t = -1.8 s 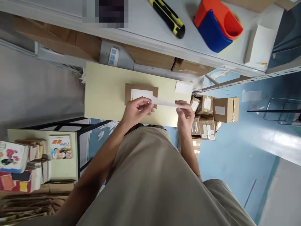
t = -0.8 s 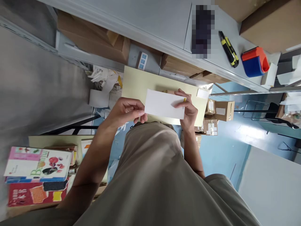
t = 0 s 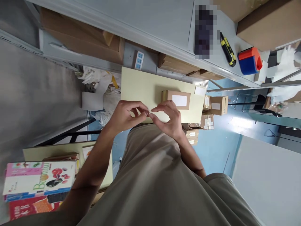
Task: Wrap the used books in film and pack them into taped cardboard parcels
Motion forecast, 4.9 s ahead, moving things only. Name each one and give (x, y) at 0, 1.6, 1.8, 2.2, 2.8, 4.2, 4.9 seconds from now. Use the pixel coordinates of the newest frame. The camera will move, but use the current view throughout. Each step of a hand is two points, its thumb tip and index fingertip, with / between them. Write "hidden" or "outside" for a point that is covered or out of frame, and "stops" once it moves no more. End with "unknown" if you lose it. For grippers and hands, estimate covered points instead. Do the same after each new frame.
white adhesive label: (161, 116) (176, 107) (182, 109) (191, 105) (194, 107) (176, 100) (177, 102)
left hand: (149, 114)/(148, 115) (137, 80)/(127, 78) (171, 98)/(161, 96) (192, 109)/(180, 107) (190, 110)/(183, 106) (171, 99)/(167, 97) (172, 102)/(169, 99)
right hand: (149, 114)/(150, 113) (184, 109)/(182, 113) (187, 111)/(186, 114) (188, 114)/(188, 116) (199, 112)/(198, 114) (184, 100)/(182, 103) (184, 103)/(182, 104)

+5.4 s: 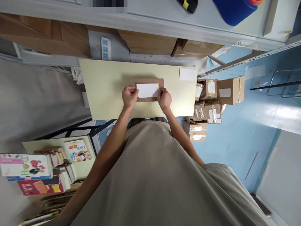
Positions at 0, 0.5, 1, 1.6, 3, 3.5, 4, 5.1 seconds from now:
small taped cardboard parcel: (147, 90) (147, 90) (147, 90) (147, 90) (147, 90) (152, 94) (176, 126) (239, 121)
left hand: (138, 90)/(134, 88) (138, 90)/(134, 88) (139, 90)/(134, 88) (138, 91)/(136, 88) (135, 93)/(131, 89) (131, 98)/(131, 98) (163, 127)/(162, 125) (234, 120)/(229, 113)
right hand: (159, 90)/(159, 93) (155, 95)/(157, 97) (150, 86)/(151, 89) (142, 91)/(143, 89) (152, 94)/(155, 90) (163, 102)/(164, 97) unknown

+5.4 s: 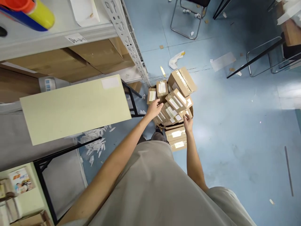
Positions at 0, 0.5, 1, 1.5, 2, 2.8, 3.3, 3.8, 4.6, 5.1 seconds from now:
small cookbook with orange title: (21, 181) (21, 181) (21, 181) (21, 181) (21, 181) (21, 181) (29, 179) (28, 184) outside outside
left hand: (162, 104)/(162, 100) (140, 122)/(142, 121) (58, 150)/(73, 141) outside outside outside (21, 195)/(21, 189) (24, 195)/(30, 193) outside outside
right hand: (183, 114)/(183, 113) (164, 114)/(165, 116) (82, 132)/(93, 127) outside/(14, 162) outside (5, 198)/(14, 192) (30, 189)/(37, 182) (12, 196)/(25, 188) outside outside/(4, 136)

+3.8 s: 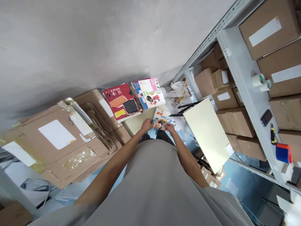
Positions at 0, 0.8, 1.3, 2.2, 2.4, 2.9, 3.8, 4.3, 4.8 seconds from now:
small cookbook with orange title: (161, 120) (206, 128) (222, 129) (230, 132) (230, 133) (230, 132) (228, 132) (230, 132) (233, 134)
left hand: (154, 123)/(154, 123) (201, 131)/(197, 128) (225, 132)/(216, 131) (231, 142)/(227, 138) (234, 136)/(227, 129) (236, 132)/(226, 130) (233, 130)/(226, 122) (235, 131)/(227, 126) (234, 131)/(231, 129)
right hand: (162, 123)/(164, 125) (213, 139)/(208, 137) (229, 138)/(223, 135) (234, 134)/(228, 134) (242, 137)/(233, 137) (242, 138)/(232, 135) (242, 138)/(232, 134) (241, 138)/(236, 134) (246, 140)/(241, 136)

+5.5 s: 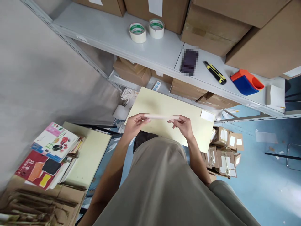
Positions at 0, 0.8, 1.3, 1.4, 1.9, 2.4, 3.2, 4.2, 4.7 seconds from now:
small cookbook with orange title: (161, 117) (160, 121) (160, 119) (160, 119) (161, 117) (162, 115) (166, 116) (162, 111) (166, 112)
left hand: (151, 119)/(150, 118) (149, 121)/(149, 119) (150, 119)/(149, 119) (150, 118)/(148, 119) (149, 118)/(150, 117) (152, 116)/(152, 116) (158, 116)/(156, 116) (158, 114)/(157, 112) (161, 115)/(159, 112)
right hand: (170, 120)/(170, 119) (172, 121)/(170, 119) (171, 121)/(170, 118) (171, 120)/(170, 118) (171, 118)/(170, 116) (173, 116)/(172, 114) (177, 117)/(175, 115) (168, 116)/(165, 111) (161, 119)/(154, 114)

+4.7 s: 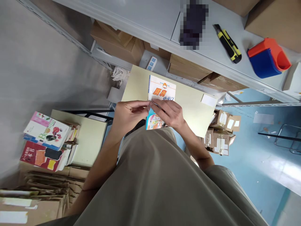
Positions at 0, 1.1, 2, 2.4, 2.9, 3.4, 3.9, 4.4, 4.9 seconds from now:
small cookbook with orange title: (160, 102) (163, 101) (160, 100) (156, 99) (160, 96) stops
left hand: (154, 108)/(151, 103) (150, 105)/(147, 100) (142, 105)/(141, 102) (146, 103)/(144, 100) (148, 101)/(145, 101) (149, 100)/(147, 98) (150, 99)/(148, 97) (147, 98)/(146, 98) (144, 100)/(145, 99)
right hand: (154, 111)/(146, 105) (154, 110)/(148, 104) (171, 102)/(177, 85) (165, 102)/(164, 96) (167, 102)/(166, 98) (169, 101)/(168, 97) (170, 100)/(168, 96) (170, 100)/(167, 95) (168, 101)/(167, 96)

